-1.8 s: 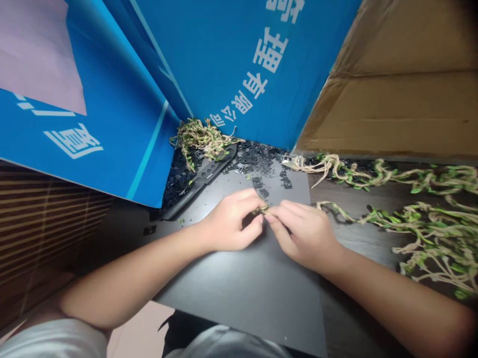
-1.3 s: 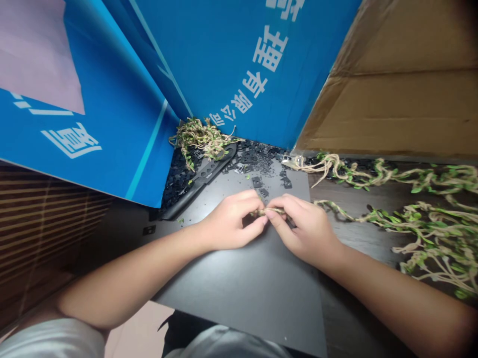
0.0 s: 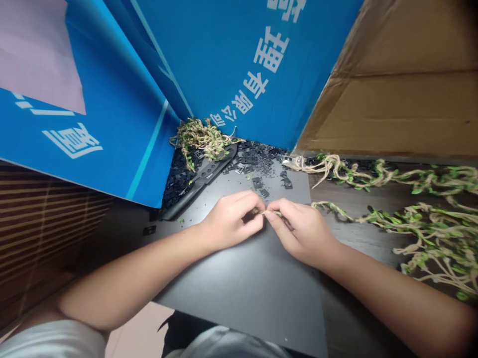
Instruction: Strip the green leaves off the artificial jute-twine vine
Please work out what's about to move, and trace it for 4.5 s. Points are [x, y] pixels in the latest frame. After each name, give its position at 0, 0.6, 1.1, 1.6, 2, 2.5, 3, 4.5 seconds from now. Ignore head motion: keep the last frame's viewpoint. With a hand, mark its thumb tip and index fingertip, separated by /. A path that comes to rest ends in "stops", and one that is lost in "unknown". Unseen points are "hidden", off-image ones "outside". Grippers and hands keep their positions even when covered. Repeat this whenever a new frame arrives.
jute-twine vine with green leaves: [334, 208] [336, 207] [337, 209] [336, 212] [336, 213] [339, 215] [339, 214] [334, 218]
left hand: [262, 214]/[262, 217] [262, 210]/[269, 208] [262, 209]/[265, 208] [259, 210]/[262, 211] [265, 218]/[264, 219] [274, 219]/[264, 221] [269, 212]/[263, 212] [257, 214]/[252, 216]
right hand: [269, 215]/[268, 217] [272, 210]/[270, 214] [274, 211]/[272, 211] [271, 214]/[268, 214] [273, 218]/[271, 221] [274, 213]/[275, 216] [271, 213]/[270, 210] [272, 221]/[274, 225]

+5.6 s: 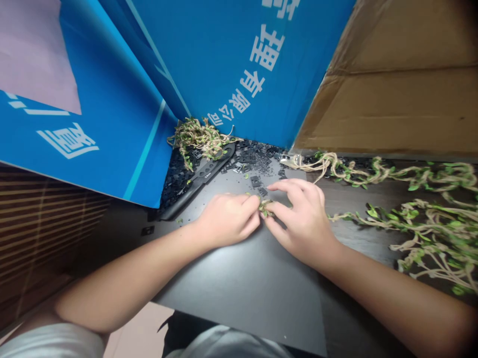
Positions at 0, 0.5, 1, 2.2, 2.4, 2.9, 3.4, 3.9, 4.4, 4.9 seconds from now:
jute-twine vine with green leaves: [338, 216] [337, 214] [336, 216] [324, 208] [323, 209] [322, 209] [319, 208] [316, 200] [312, 198] [313, 197]
right hand: [268, 213]/[268, 212] [264, 216]/[267, 209] [269, 215]/[266, 216] [267, 214]/[263, 207] [270, 213]/[261, 207] [266, 214]/[261, 211] [272, 214]/[259, 209] [274, 218]/[269, 227] [275, 220]/[275, 227] [264, 214]/[264, 211]

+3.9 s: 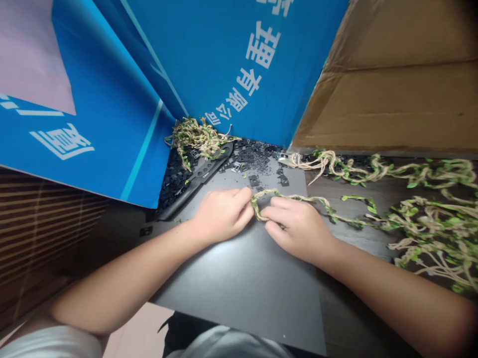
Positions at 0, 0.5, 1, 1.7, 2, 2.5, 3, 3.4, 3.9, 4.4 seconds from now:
jute-twine vine with green leaves: [314, 199] [310, 196] [310, 195] [308, 195] [302, 195] [298, 194] [296, 195] [287, 194] [278, 189] [264, 195]
right hand: [272, 217]/[268, 226] [273, 220]/[273, 226] [262, 213]/[262, 210] [265, 211]/[260, 209] [266, 217]/[261, 220] [260, 215]/[261, 212] [263, 214]/[262, 214] [262, 224]/[269, 232] [260, 218]/[262, 220] [255, 228]/[267, 230]

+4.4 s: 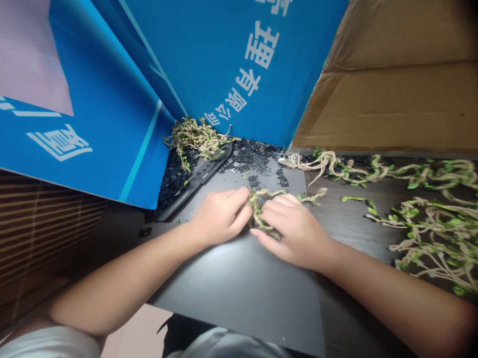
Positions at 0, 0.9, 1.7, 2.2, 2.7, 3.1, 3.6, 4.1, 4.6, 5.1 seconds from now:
jute-twine vine with green leaves: [263, 196] [262, 202] [261, 202] [256, 202] [255, 200] [257, 208] [257, 214] [256, 214] [260, 209] [262, 220]
left hand: [248, 205]/[244, 212] [253, 210]/[244, 218] [254, 213]/[246, 222] [250, 205]/[243, 215] [249, 203]/[240, 214] [252, 210]/[245, 218] [251, 208]/[249, 213] [247, 205]/[246, 210] [254, 212]/[249, 216] [254, 212]/[250, 217]
right hand: [254, 230]/[266, 232] [261, 215]/[263, 208] [258, 218]/[265, 220] [254, 227]/[268, 229] [252, 230]/[263, 227] [254, 233]/[264, 234] [258, 235]/[279, 243] [266, 238]/[270, 241] [252, 234]/[261, 227] [261, 234]/[276, 242]

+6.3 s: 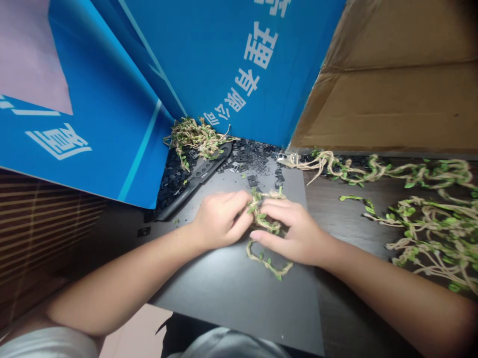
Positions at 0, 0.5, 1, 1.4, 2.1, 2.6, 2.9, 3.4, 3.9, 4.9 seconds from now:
jute-twine vine with green leaves: [261, 221] [260, 219] [252, 229] [251, 233] [265, 252] [373, 176] [348, 222] [331, 202] [330, 199] [330, 197]
left hand: [251, 209]/[249, 212] [254, 212]/[251, 216] [246, 204]/[242, 212] [237, 188]/[237, 199] [233, 183]/[234, 194] [246, 196]/[253, 196] [254, 218]/[259, 211] [257, 222]/[256, 215] [255, 216]/[258, 211] [257, 216]/[257, 215]
right hand: [251, 234]/[263, 231] [256, 227]/[264, 229] [255, 248]/[269, 253] [255, 263]/[264, 265] [272, 301]/[297, 299] unknown

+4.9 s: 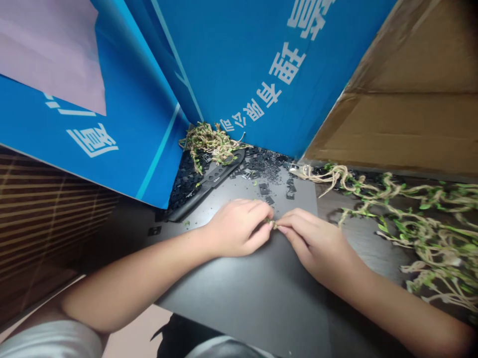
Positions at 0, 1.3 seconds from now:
left hand: [270, 224]/[269, 223] [271, 243]/[292, 215]

